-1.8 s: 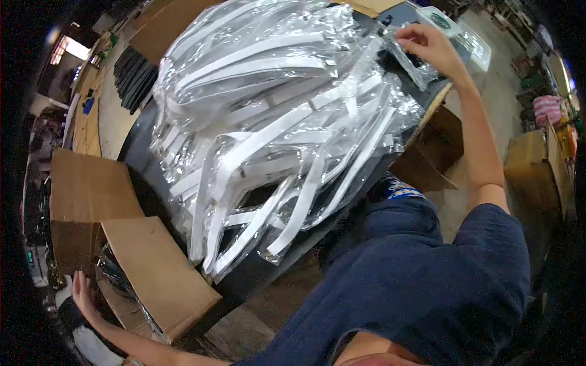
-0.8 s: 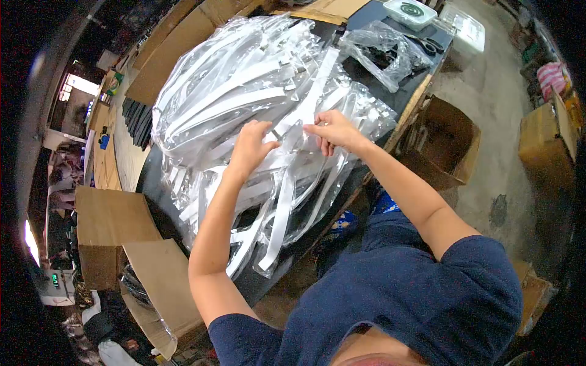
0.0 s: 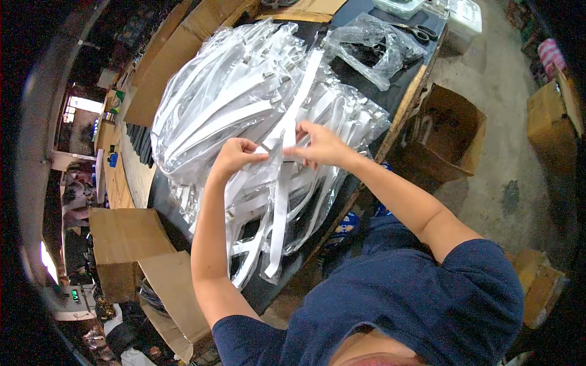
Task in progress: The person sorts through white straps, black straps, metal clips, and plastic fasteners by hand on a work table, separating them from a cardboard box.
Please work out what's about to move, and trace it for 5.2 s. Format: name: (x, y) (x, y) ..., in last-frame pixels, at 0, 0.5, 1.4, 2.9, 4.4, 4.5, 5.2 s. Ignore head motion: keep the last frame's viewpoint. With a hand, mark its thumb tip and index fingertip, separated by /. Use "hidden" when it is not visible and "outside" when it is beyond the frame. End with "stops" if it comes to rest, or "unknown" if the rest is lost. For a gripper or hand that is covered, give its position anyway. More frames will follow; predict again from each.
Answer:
white belt in clear plastic sleeve: (280, 137) (272, 146) (242, 18) (406, 64) (443, 135) (432, 139) (432, 139)
left hand: (264, 157)/(258, 152) (247, 171)/(247, 164) unknown
right hand: (287, 149)/(294, 140) (281, 165)/(281, 159) outside (438, 44)/(429, 12) (441, 129)/(452, 133) (446, 134)/(462, 139) (428, 154)/(427, 155)

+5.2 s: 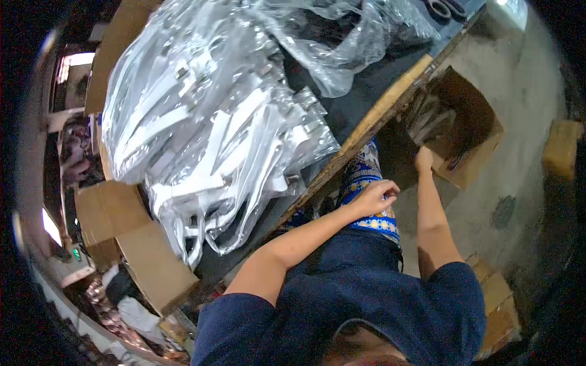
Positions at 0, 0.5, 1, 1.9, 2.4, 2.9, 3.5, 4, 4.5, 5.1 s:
black plastic hanger hook: hidden hidden hidden (336, 1) (315, 50) (225, 221) (177, 193) (185, 204) (185, 207) (184, 200)
open brown cardboard box: (449, 128) (439, 143) (391, 205) stops
left hand: (395, 198)/(397, 190) (364, 258)/(373, 239) (263, 268)/(257, 261) (217, 248)/(213, 244) (211, 193)/(201, 182) (159, 215)/(165, 207) (177, 208)/(182, 197) (175, 201)/(184, 198) (162, 203)/(163, 190) (171, 208)/(174, 204)
right hand: (418, 150)/(418, 150) (404, 162)/(409, 154) (357, 15)/(369, 11) (341, 13)/(352, 8) (319, 62)/(318, 51) (221, 219)/(217, 206) (167, 198)/(174, 189) (167, 196)/(173, 196) (174, 210)/(177, 205) (179, 205)/(179, 200)

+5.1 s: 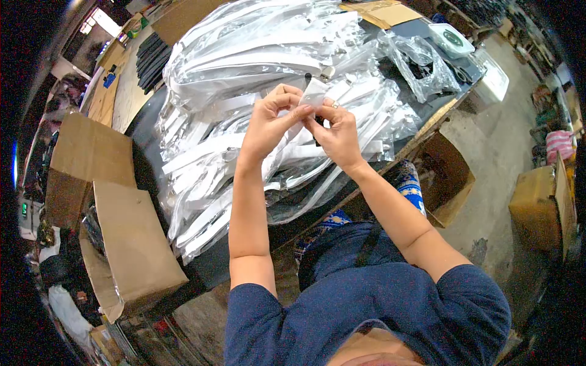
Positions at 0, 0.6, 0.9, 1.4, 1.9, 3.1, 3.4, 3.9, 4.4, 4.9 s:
black plastic hanger hook: (316, 114) (343, 80) (341, 82) (360, 87) (373, 93) (321, 122) (322, 118) (323, 102) (319, 107) (320, 102)
left hand: (309, 109)/(309, 110) (316, 111)/(317, 90) (311, 108)/(317, 99) (305, 98)/(309, 98) (303, 97)/(306, 91) (302, 96)/(300, 80) (306, 99)/(306, 86) (315, 108)/(317, 98) (312, 103)/(316, 100) (315, 103)/(319, 96)
right hand: (304, 118)/(304, 115) (330, 78)/(327, 80) (331, 77)/(327, 78) (355, 89)/(374, 51) (382, 80)/(369, 77) (330, 122)/(321, 129) (332, 121)/(323, 128) (334, 105)/(321, 113) (331, 132)/(323, 114) (327, 116)/(322, 106)

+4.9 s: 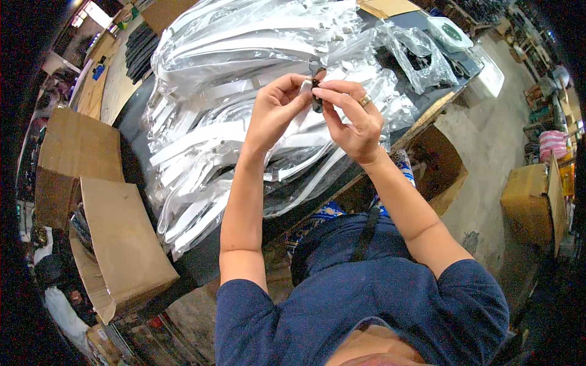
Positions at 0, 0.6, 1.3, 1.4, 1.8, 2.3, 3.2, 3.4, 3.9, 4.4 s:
white belt in clear plastic sleeve: (299, 114) (303, 120) (308, 119) (307, 118) (306, 118) (309, 117) (306, 114) (306, 115) (307, 114) (312, 116)
black plastic hanger hook: (317, 89) (319, 85) (324, 81) (324, 80) (320, 78) (321, 75) (313, 73) stops
left hand: (311, 89)/(316, 83) (315, 96)/(322, 82) (320, 96)/(325, 87) (320, 96)/(325, 86) (317, 94)/(321, 81) (319, 94)/(323, 79) (315, 90)/(314, 70) stops
right hand: (324, 104)/(320, 92) (323, 115)/(325, 102) (335, 104)/(338, 92) (334, 104)/(337, 91) (333, 101)/(336, 92) (331, 98)/(332, 93) (325, 100)/(327, 93) (325, 99)/(327, 92) (327, 102)/(327, 98) (328, 97)/(330, 93)

